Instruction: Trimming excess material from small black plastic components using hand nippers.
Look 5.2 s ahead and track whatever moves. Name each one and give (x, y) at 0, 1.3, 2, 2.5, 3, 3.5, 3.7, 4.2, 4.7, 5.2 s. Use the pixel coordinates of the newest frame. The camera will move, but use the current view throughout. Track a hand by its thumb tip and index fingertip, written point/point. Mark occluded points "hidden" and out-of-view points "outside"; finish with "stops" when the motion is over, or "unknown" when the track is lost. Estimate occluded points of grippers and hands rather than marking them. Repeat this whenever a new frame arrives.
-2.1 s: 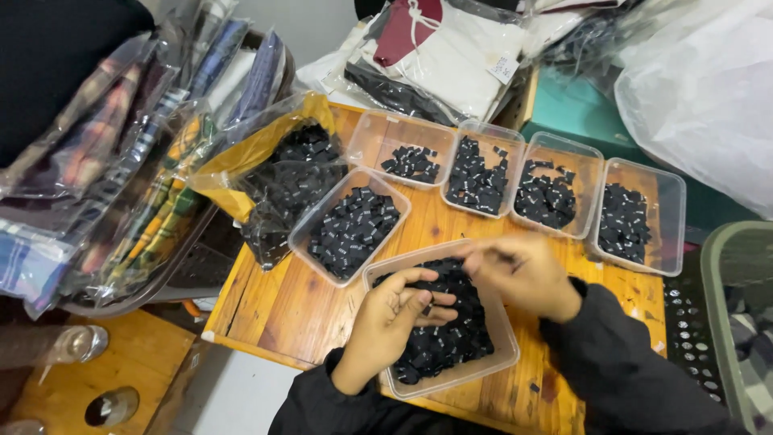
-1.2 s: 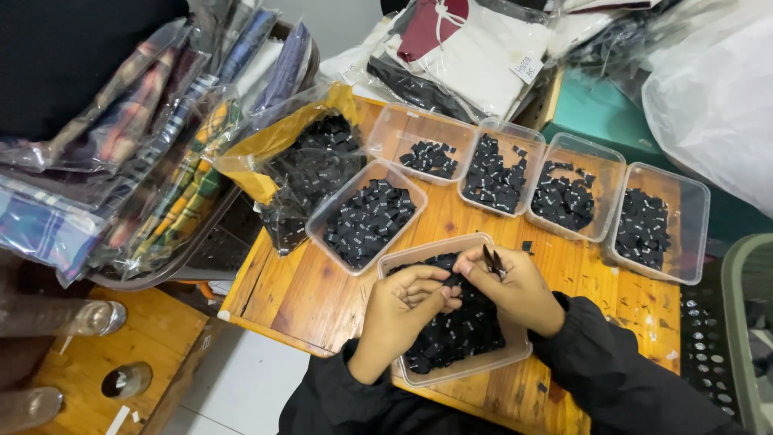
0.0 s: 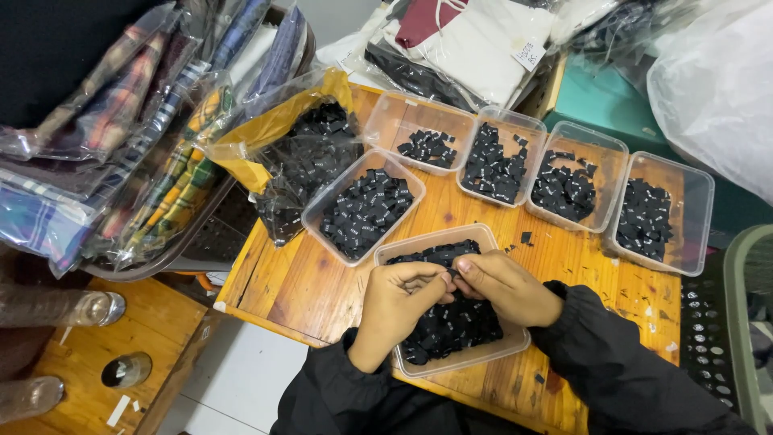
small black hand nippers: (454, 271) (492, 258) (495, 264) (489, 263) (472, 264) (456, 265) stops
left hand: (452, 275)/(456, 269) (445, 271)/(444, 267) (458, 282)/(457, 270) (461, 285)/(455, 291) (443, 274)/(447, 272) (448, 275)/(454, 278) stops
right hand: (458, 256)/(465, 297) (459, 272)/(463, 277) (453, 272)/(459, 259) (452, 276)/(455, 281) (476, 246)/(456, 284) (460, 259)/(470, 293) stops

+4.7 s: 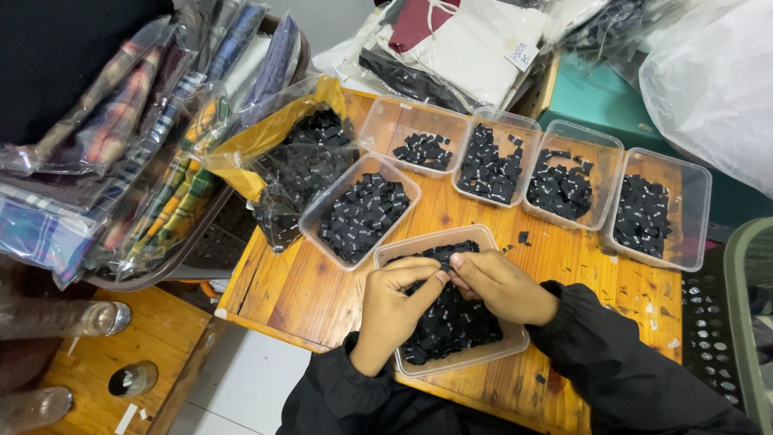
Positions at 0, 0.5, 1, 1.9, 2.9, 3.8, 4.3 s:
small black hand nippers: (449, 265) (449, 264) (449, 265) (470, 258) (670, 182) (480, 246) (472, 256)
left hand: (444, 275)/(452, 276) (444, 276)/(452, 279) (445, 276)/(450, 282) (439, 270)/(449, 279) (444, 320)/(434, 313) (428, 267)/(440, 260) (423, 265)/(442, 257)
right hand: (453, 258)/(464, 291) (452, 258)/(468, 292) (452, 259)/(470, 292) (444, 269)/(440, 265) (648, 197)/(650, 194) (452, 258)/(453, 263) (441, 271)/(448, 277)

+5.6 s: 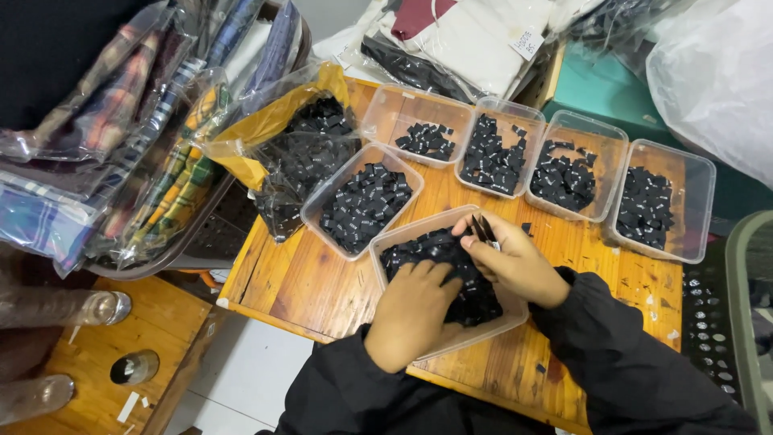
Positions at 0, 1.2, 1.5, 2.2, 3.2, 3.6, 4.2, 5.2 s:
small black hand nippers: (483, 231) (477, 257) (475, 254) (481, 246) (489, 233) (486, 243) (491, 241) (486, 252)
small black piece with white marking: hidden (425, 260) (429, 263) (445, 257) (444, 260) (446, 264) (444, 262) (443, 258)
left hand: (465, 328)/(456, 287) (423, 258)/(435, 248) (428, 262)/(439, 251) (442, 261)/(450, 254) (445, 265)/(452, 258) (452, 271)/(456, 266) (442, 260)/(453, 265) (447, 259)/(452, 263)
right hand: (464, 240)/(455, 238) (450, 300)/(441, 267) (450, 273)/(441, 267) (446, 254)/(444, 263) (467, 237)/(462, 248) (452, 261)/(446, 252) (463, 263)/(458, 260) (485, 226)/(455, 257)

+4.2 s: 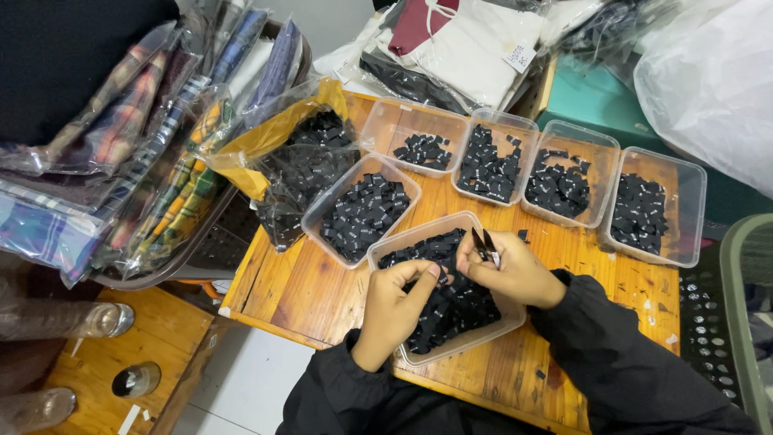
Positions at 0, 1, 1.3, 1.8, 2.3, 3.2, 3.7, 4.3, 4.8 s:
small black hand nippers: (486, 248) (480, 257) (454, 263) (448, 264) (448, 264) (449, 264) (448, 265) (475, 249) (483, 237)
right hand: (459, 270)/(454, 266) (479, 232)/(451, 263) (459, 249)/(448, 288) (451, 252)/(455, 292) (453, 251)/(463, 291) (453, 253)/(469, 290) (451, 253)/(472, 289) (448, 268)/(448, 265) (461, 245)/(457, 249)

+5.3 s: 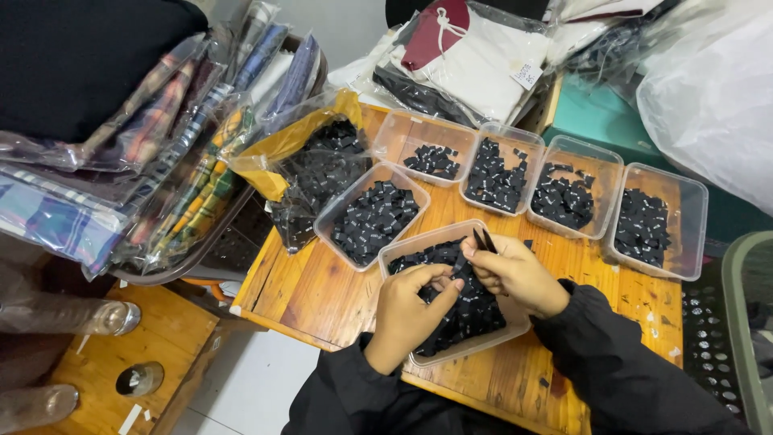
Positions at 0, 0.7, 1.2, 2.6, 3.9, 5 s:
small black hand nippers: (484, 242) (458, 296) (455, 307) (457, 272) (481, 251) (485, 249)
left hand: (454, 281)/(453, 273) (385, 233)/(389, 232) (426, 290)/(432, 273) (431, 272)/(440, 276) (434, 278)/(431, 273) (438, 261)/(451, 263)
right hand: (467, 250)/(468, 258) (445, 306)/(447, 300) (455, 315)/(453, 310) (457, 281)/(460, 276) (467, 261)/(462, 244) (468, 260)/(462, 255)

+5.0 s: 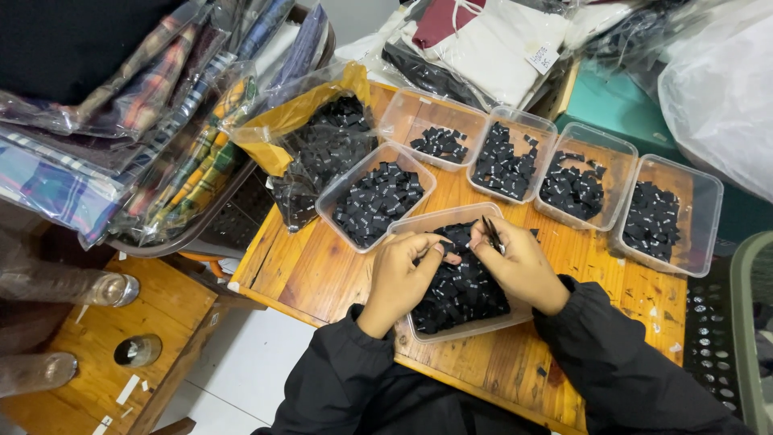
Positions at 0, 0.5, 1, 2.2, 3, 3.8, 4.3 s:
left hand: (443, 244)/(456, 246) (449, 254)/(452, 246) (444, 244)/(459, 241) (439, 285)/(447, 274) (447, 259)/(439, 265) (451, 247)/(438, 265) (447, 237)/(434, 260)
right hand: (474, 244)/(467, 240) (461, 260)/(460, 248) (468, 251)/(464, 245) (468, 248)/(460, 242) (469, 246)/(462, 242) (470, 265)/(474, 248) (462, 266)/(470, 256)

